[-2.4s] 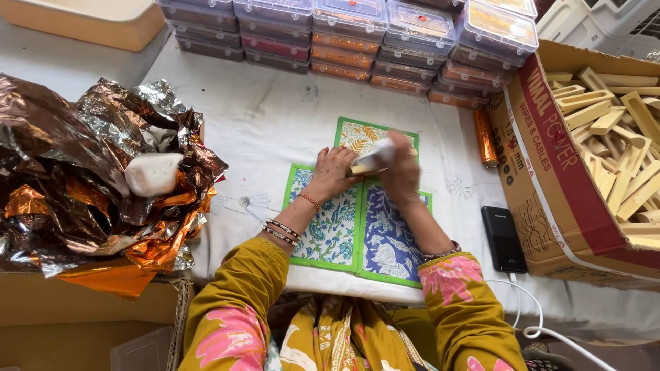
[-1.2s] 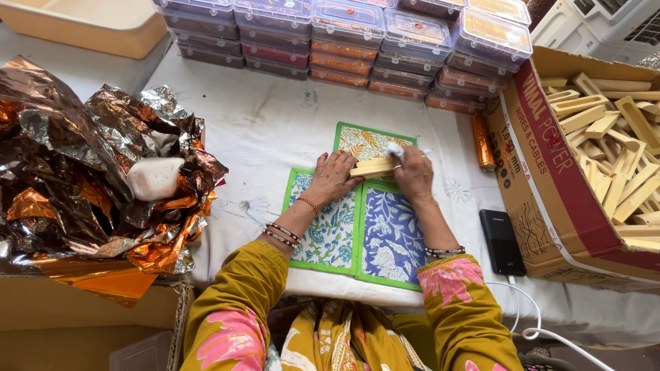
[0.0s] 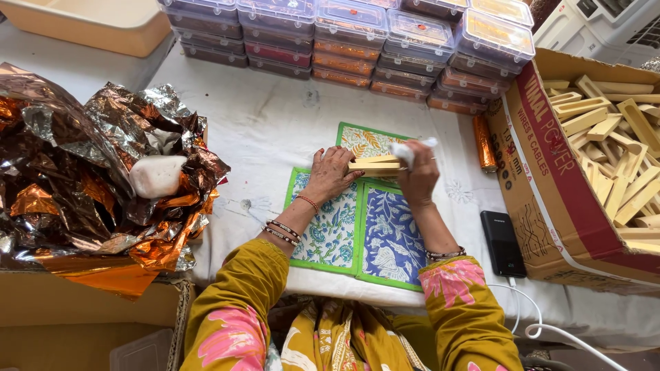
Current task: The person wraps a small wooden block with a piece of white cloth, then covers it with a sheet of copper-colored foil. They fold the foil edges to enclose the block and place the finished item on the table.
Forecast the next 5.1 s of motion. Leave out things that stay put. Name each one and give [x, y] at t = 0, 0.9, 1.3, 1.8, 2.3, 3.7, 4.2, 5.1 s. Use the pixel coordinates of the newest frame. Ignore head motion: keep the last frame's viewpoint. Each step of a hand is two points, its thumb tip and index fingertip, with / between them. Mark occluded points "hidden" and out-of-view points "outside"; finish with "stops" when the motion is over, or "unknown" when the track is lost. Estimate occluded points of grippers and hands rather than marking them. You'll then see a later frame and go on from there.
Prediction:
small white cloth: [407, 153] [411, 150] [385, 157] [416, 147] [386, 155] [403, 149] [388, 155] [408, 148]
left hand: [363, 174]/[353, 159] [359, 174]/[359, 156] [359, 174]/[359, 152] [357, 169]/[358, 154] [355, 162]/[353, 150] [365, 184]/[359, 139] [363, 186]/[357, 135] [363, 184]/[365, 139]
right hand: [401, 151]/[407, 143] [410, 151]/[416, 149] [379, 157]/[384, 147] [415, 151]/[418, 145] [392, 164]/[384, 147] [402, 147]/[405, 140] [389, 160]/[389, 149] [407, 150]/[410, 142]

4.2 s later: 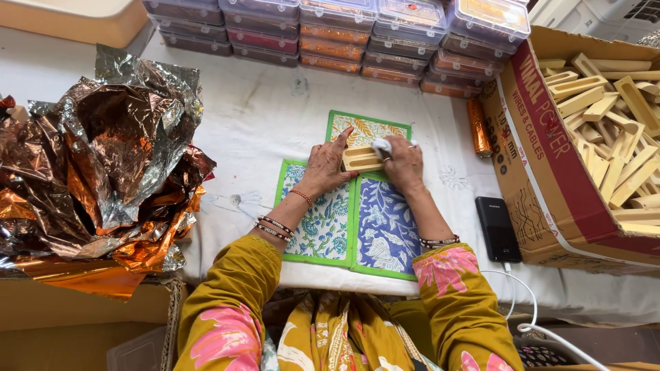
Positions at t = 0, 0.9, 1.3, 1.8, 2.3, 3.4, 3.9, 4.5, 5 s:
small white cloth: [383, 146] [403, 139] [406, 138] [397, 141] [402, 139] [414, 137] [397, 141] [393, 143] [404, 139]
left hand: [358, 179]/[351, 126] [357, 177]/[359, 131] [354, 174]/[355, 132] [353, 176]/[353, 133] [353, 174]/[356, 134] [346, 159]/[361, 144] [358, 165]/[360, 141] [359, 176]/[354, 163] [348, 172]/[365, 149]
right hand: [384, 152]/[384, 140] [401, 141]/[405, 133] [406, 138]/[409, 132] [394, 142]/[399, 134] [400, 139]/[402, 134] [416, 134]/[417, 134] [394, 141]/[396, 138] [391, 142]/[393, 139] [401, 138]/[403, 135]

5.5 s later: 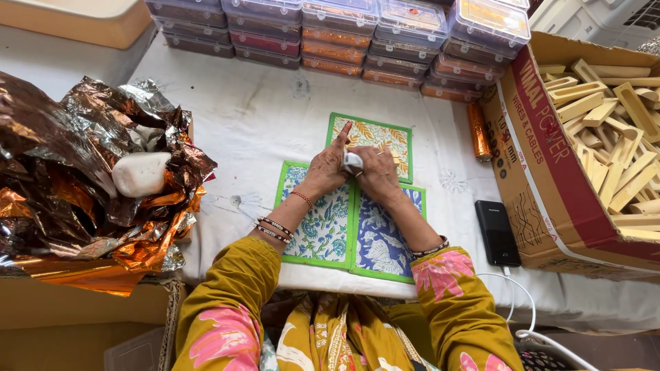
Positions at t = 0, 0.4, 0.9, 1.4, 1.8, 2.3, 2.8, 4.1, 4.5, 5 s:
small white cloth: [353, 163] [402, 145] [363, 156] [386, 148] [383, 147] [355, 165] [401, 144] [379, 151] [396, 145] [397, 142]
left hand: [353, 172]/[348, 121] [353, 176]/[342, 154] [355, 174]/[346, 149] [358, 180]/[351, 156] [355, 175]/[349, 151] [355, 176]/[349, 153] [360, 173]/[349, 153] [356, 163]/[342, 159] [361, 164]/[361, 154] [352, 172]/[359, 149]
right hand: [351, 167]/[349, 148] [402, 149]/[406, 138] [361, 161]/[359, 145] [384, 149]/[390, 137] [382, 156]/[381, 143] [361, 167]/[353, 149] [404, 151]/[406, 139] [380, 159]/[373, 143] [399, 151]/[396, 135] [404, 151]/[401, 130]

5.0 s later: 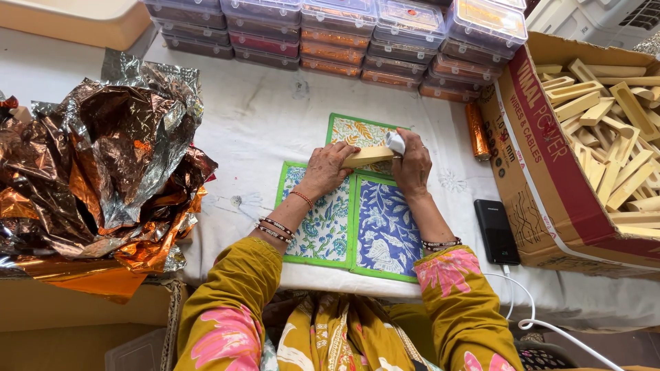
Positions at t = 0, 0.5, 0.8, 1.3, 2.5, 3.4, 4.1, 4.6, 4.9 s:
pale two-piece wooden block: [368, 156] [361, 156] [365, 157] [363, 157] [353, 157] [359, 155] [353, 158] [368, 154] [357, 157]
small white cloth: [396, 142] [377, 152] [397, 145] [391, 146] [364, 160] [353, 167] [363, 160] [402, 147] [370, 158]
left hand: [351, 172]/[358, 149] [348, 168]/[357, 147] [353, 162]/[357, 149] [351, 171]/[351, 148] [352, 171]/[343, 148] stops
right hand: [402, 151]/[400, 130] [376, 163]/[374, 140] [404, 159]/[398, 132] [396, 156]/[391, 134] [367, 155]/[370, 136] [366, 168]/[353, 146] [363, 156]/[369, 136] [403, 154]/[399, 138] [369, 152]/[378, 133]

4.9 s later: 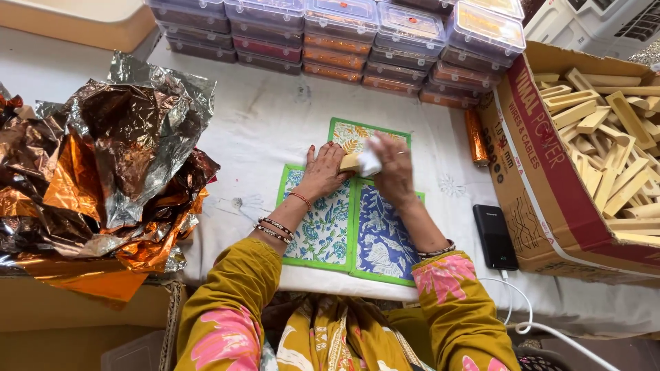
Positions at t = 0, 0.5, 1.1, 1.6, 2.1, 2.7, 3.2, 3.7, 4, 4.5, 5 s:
pale two-piece wooden block: [356, 161] [367, 156] [373, 150] [368, 159] [360, 160] [366, 142] [363, 153] [395, 134] [389, 135] [359, 157] [362, 158]
small white cloth: [369, 162] [401, 151] [418, 142] [414, 141] [373, 159] [403, 155] [424, 159] stops
left hand: [353, 173]/[344, 153] [350, 169]/[342, 149] [355, 168]/[347, 149] [351, 171]/[344, 152] [351, 171]/[343, 153] [350, 156]/[342, 138] [354, 162]/[352, 142] [349, 155]/[347, 128] [351, 155]/[346, 127] [347, 158]/[345, 143] [347, 166]/[343, 146]
right hand: [368, 156]/[377, 137] [404, 157]/[402, 140] [422, 139]/[404, 133] [416, 141]/[420, 131] [375, 164]/[369, 148] [408, 167]/[410, 145] [374, 161]/[376, 138] [383, 149]/[397, 138] [384, 151]/[397, 137] [374, 170]/[370, 148] [377, 159]/[382, 139]

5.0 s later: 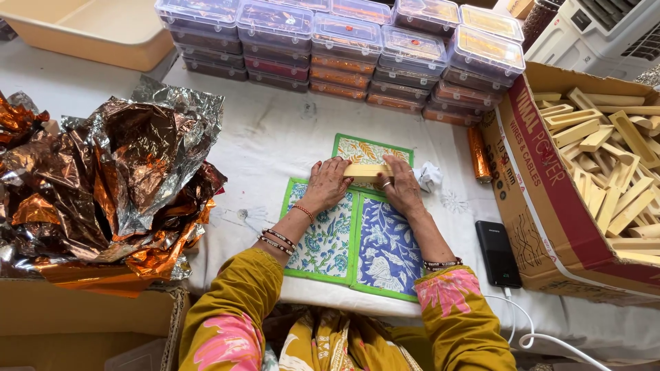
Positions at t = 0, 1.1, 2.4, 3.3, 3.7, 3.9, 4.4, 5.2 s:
pale two-piece wooden block: [365, 172] [365, 172] [371, 176] [371, 174] [367, 175] [361, 177] [404, 152] [359, 173]
small white cloth: [428, 177] [428, 177] [359, 178] [422, 174] [431, 177] stops
left hand: [351, 180]/[347, 160] [355, 182]/[352, 158] [350, 189]/[348, 167] [356, 188]/[347, 165] [355, 189]/[350, 165] [350, 187]/[353, 165] [355, 179]/[349, 147] [355, 180]/[346, 165]
right hand: [380, 174]/[385, 155] [371, 183]/[376, 163] [362, 174]/[371, 154] [423, 169]/[425, 165] [372, 178]/[383, 149] [367, 188]/[365, 163] [388, 161]/[402, 152] [371, 187]/[367, 162]

